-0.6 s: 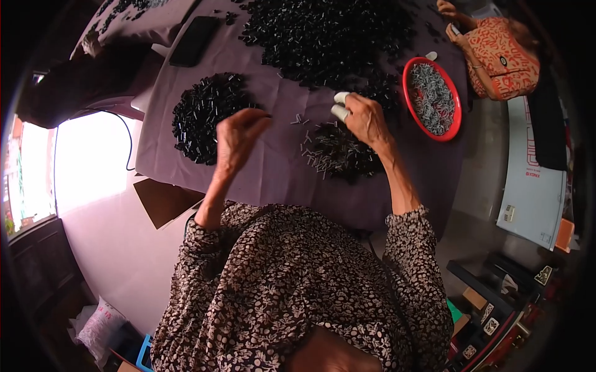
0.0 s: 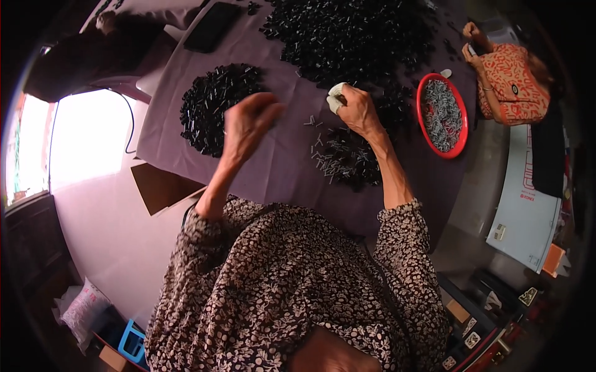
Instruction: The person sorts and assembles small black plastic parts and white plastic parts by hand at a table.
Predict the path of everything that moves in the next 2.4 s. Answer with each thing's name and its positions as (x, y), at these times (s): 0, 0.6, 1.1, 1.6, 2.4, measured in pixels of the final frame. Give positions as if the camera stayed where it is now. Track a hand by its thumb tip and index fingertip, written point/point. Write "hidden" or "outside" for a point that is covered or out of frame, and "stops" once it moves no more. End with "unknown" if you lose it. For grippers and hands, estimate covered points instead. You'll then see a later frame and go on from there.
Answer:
small black plastic part: hidden (296, 107) (311, 116) (316, 118) (311, 140)
left hand: (278, 104)/(274, 98) (288, 103)/(299, 104) (303, 111)/(309, 105) (309, 115)/(314, 109) (308, 141)/(311, 138)
right hand: (331, 99)/(334, 95) (324, 121)/(320, 119) (329, 118)/(323, 105) (325, 120)/(322, 103) (326, 132)/(328, 122)

